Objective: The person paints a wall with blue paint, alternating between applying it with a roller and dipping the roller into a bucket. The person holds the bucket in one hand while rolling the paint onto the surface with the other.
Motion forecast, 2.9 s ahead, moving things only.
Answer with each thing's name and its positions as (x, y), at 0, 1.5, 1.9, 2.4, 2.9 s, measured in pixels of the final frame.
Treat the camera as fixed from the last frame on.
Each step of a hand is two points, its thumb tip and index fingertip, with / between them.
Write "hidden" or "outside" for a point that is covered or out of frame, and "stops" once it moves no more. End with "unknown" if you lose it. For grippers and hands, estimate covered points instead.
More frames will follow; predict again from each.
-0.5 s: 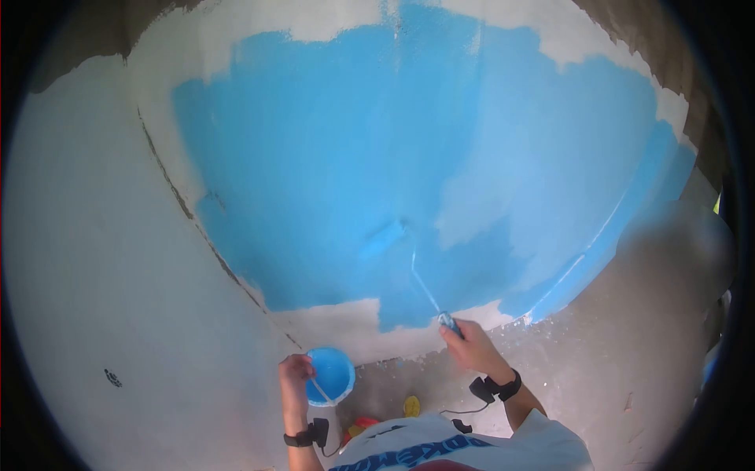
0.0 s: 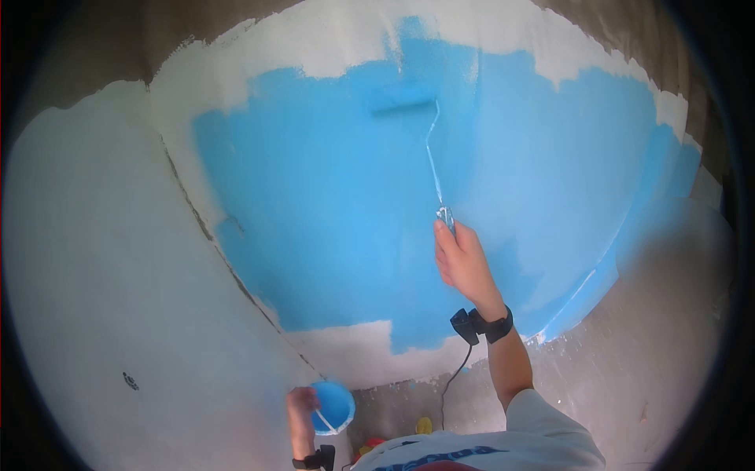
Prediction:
blue paint roller: (428, 146) (384, 119) (371, 128) (360, 125) (341, 112)
right hand: (439, 222)/(446, 245) (381, 206)/(386, 228) (371, 210)/(380, 230) (360, 208)/(369, 227) (344, 195)/(353, 219)

